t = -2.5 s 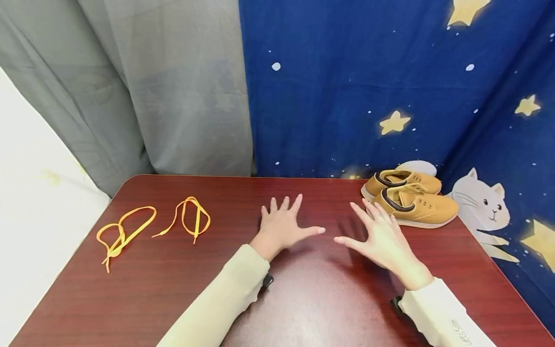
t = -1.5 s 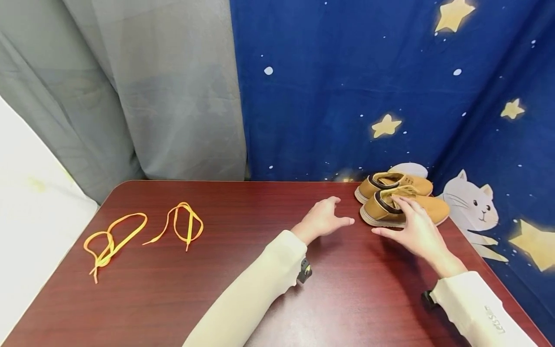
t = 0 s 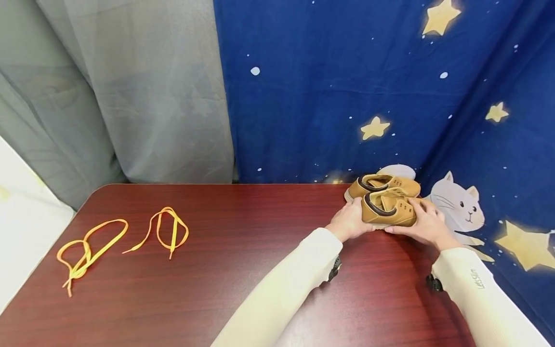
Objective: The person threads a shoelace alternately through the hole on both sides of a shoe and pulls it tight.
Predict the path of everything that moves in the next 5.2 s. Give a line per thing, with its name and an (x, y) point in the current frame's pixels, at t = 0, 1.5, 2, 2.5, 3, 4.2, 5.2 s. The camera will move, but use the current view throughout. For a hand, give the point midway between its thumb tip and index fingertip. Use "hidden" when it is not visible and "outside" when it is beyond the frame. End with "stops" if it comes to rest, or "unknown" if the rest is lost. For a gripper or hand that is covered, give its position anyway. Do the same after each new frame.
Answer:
tan leather shoe: (396, 211) (389, 218) (377, 223) (352, 220) (316, 228) (270, 242) (269, 241)
left hand: (364, 216) (356, 220) (344, 222) (318, 219) (283, 226) (231, 249) (198, 242)
right hand: (396, 213) (392, 220) (382, 225) (357, 222) (325, 229) (277, 242) (277, 240)

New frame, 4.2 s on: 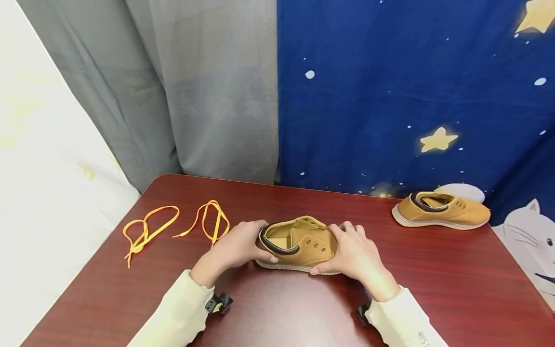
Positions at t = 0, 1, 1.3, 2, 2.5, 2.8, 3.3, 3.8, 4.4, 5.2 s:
orange shoelace: (212, 219) (212, 219) (212, 219) (222, 217) (225, 219) (227, 221) (228, 238) (224, 250) (204, 240) (234, 263)
left hand: (269, 250) (238, 238) (207, 239) (206, 239) (211, 228) (212, 223) (222, 220) (239, 220) (273, 251) (309, 273)

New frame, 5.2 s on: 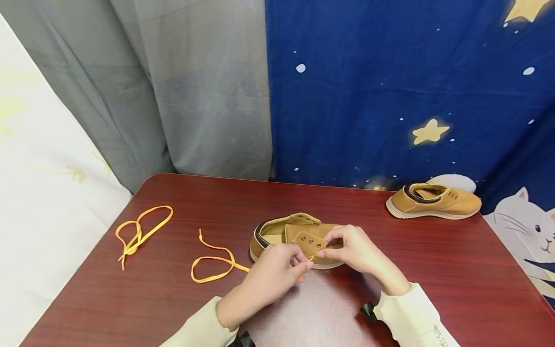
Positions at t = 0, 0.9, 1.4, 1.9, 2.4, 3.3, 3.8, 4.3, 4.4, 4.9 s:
orange shoelace: (227, 263) (232, 264) (233, 264) (234, 265) (234, 265) (296, 265) (296, 265) (296, 269) (298, 270) (307, 265)
left hand: (305, 269) (312, 261) (308, 261) (309, 261) (311, 259) (302, 252) stops
right hand: (317, 253) (316, 256) (317, 257) (319, 247) (314, 250) (315, 236) (312, 244) (314, 230) (315, 226) (325, 200)

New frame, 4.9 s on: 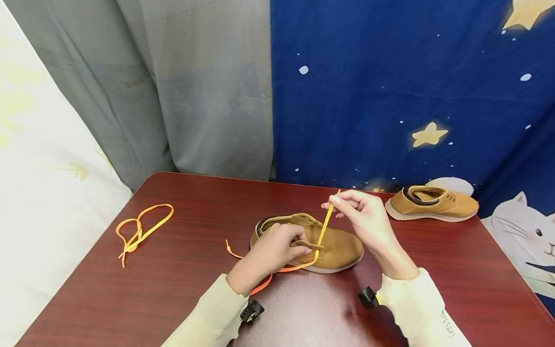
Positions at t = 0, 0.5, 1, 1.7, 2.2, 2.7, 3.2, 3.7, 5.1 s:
left hand: (302, 252) (302, 251) (300, 243) (306, 217) (309, 215) (309, 214) (311, 224) (314, 223) (308, 218)
right hand: (326, 200) (333, 174) (334, 177) (318, 217) (312, 229) (311, 233) (313, 235) (313, 234) (316, 225)

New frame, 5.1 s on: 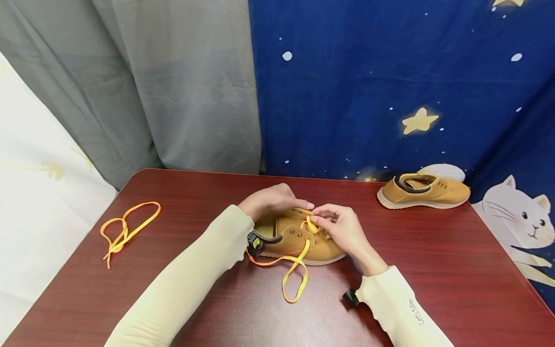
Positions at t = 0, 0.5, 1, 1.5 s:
orange shoelace: (302, 256) (302, 256) (305, 244) (307, 241)
left hand: (297, 211) (306, 192) (305, 154) (304, 135)

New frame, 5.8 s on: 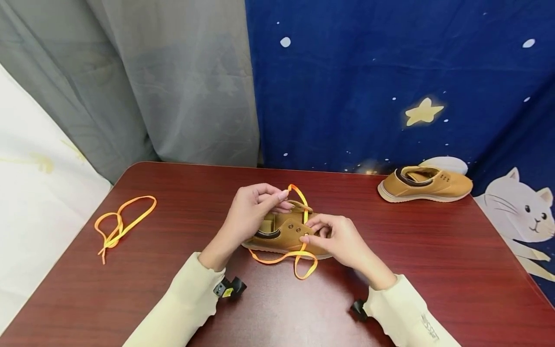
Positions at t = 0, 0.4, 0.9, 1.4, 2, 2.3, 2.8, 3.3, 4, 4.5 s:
orange shoelace: (305, 220) (306, 221) (306, 221) (306, 226) (304, 228) (305, 228) (308, 231) (308, 232) stops
left hand: (283, 197) (290, 210) (301, 224) (297, 232) (295, 235) (298, 237) (296, 232) (295, 231) (293, 231) (290, 234)

